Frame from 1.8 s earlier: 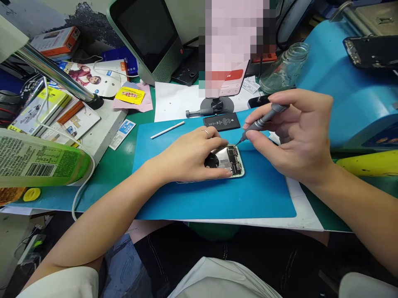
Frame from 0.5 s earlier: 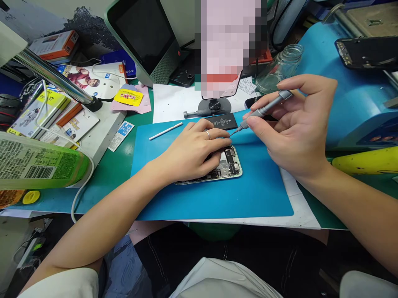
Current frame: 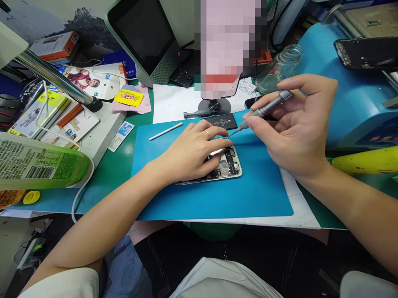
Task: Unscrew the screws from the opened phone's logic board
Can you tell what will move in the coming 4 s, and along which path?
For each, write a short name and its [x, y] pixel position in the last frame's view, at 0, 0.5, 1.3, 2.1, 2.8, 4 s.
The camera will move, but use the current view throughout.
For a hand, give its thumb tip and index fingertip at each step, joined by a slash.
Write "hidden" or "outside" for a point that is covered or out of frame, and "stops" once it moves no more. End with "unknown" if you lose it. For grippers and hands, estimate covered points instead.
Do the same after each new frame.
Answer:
light grey precision screwdriver: [261, 112] [262, 111] [266, 108] [270, 109] [263, 117] [263, 114]
left hand: [221, 152]/[232, 145] [220, 151]/[231, 144] [225, 149]/[233, 144] [223, 145]/[224, 145] [224, 159]/[229, 148] [232, 160]/[239, 150]
right hand: [240, 122]/[272, 97] [240, 121]/[272, 96] [254, 117]/[284, 85] [256, 117]/[283, 86] [256, 129]/[269, 86] [253, 124]/[265, 85]

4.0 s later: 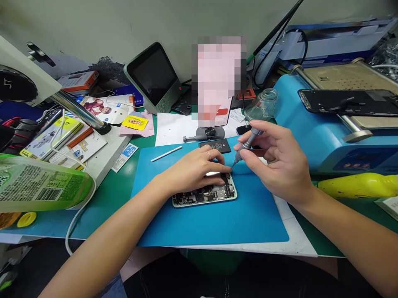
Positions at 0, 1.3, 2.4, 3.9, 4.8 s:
light grey precision screwdriver: [246, 146] [248, 144] [253, 141] [245, 153] [239, 168]
small metal phone component: [224, 178] [224, 178] [194, 162] hidden [187, 154]
left hand: [225, 182]/[232, 173] [224, 179]/[227, 174] [194, 161]/[189, 160] [221, 209]/[213, 169] [208, 203]/[208, 181]
right hand: [240, 152]/[245, 125] [242, 150]/[247, 124] [243, 150]/[258, 120] [237, 165]/[249, 136] [235, 177]/[236, 154]

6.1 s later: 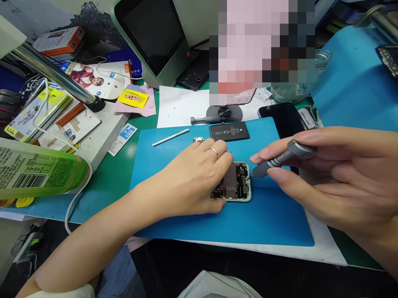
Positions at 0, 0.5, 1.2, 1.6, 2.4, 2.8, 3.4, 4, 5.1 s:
light grey precision screwdriver: [278, 161] [272, 160] [272, 160] [272, 157] [265, 160] [262, 167] [264, 170] [265, 176] [264, 179]
right hand: [266, 167]/[291, 134] [262, 166]/[279, 139] [263, 168]/[283, 138] [267, 162]/[282, 134] [258, 168]/[261, 146] [256, 176]/[258, 156] [255, 179]/[256, 159] [262, 178]/[259, 174] [256, 182]/[244, 160]

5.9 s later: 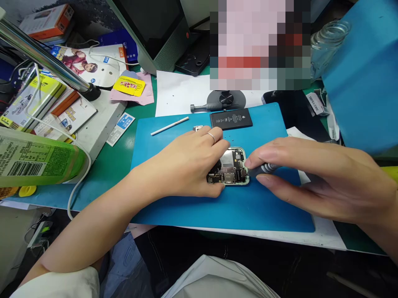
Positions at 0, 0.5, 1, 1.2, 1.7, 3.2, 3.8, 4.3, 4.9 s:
light grey precision screwdriver: [266, 168] [268, 169] [258, 172] [257, 172] [315, 110] [273, 138] [260, 130] stops
dark grey precision screwdriver: [211, 106] [211, 106] [211, 106] [211, 106] [211, 106] [211, 106] [211, 106] [192, 98] [157, 83]
left hand: [219, 179]/[219, 158] [220, 179]/[219, 159] [219, 178]/[219, 161] [219, 178]/[220, 161] [221, 180]/[221, 158] [223, 184]/[221, 159] [222, 184]/[219, 159] [216, 183]/[235, 151] [218, 183]/[227, 156]
right hand: [261, 176]/[249, 157] [261, 173]/[257, 146] [254, 177]/[244, 156] [255, 179]/[247, 156] [287, 118]/[307, 68] [256, 124]/[248, 109] [245, 115]/[238, 106] unknown

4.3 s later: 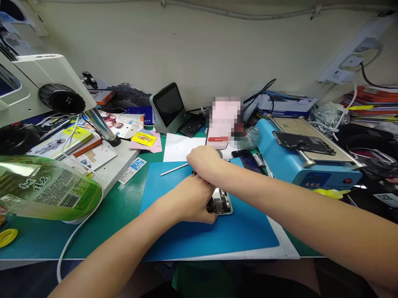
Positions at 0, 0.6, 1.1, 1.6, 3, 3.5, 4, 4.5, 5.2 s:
dark grey precision screwdriver: [197, 155] [190, 152] [250, 201] [251, 218] [240, 189] [235, 189] [233, 190] [232, 194] [232, 195]
left hand: [210, 212]/[219, 188] [211, 213]/[215, 191] [212, 213]/[211, 196] stops

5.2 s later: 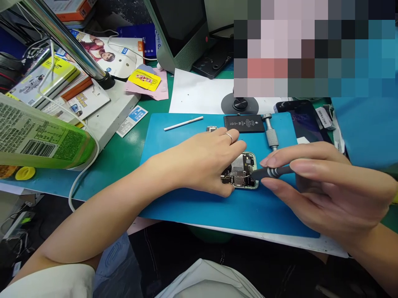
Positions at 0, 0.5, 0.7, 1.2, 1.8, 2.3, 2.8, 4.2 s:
right hand: [261, 176]/[282, 160] [262, 173]/[300, 153] [265, 174]/[293, 152] [257, 175]/[285, 153] [257, 180]/[288, 153] [257, 179]/[288, 159] [258, 180]/[295, 154] [261, 174]/[291, 158]

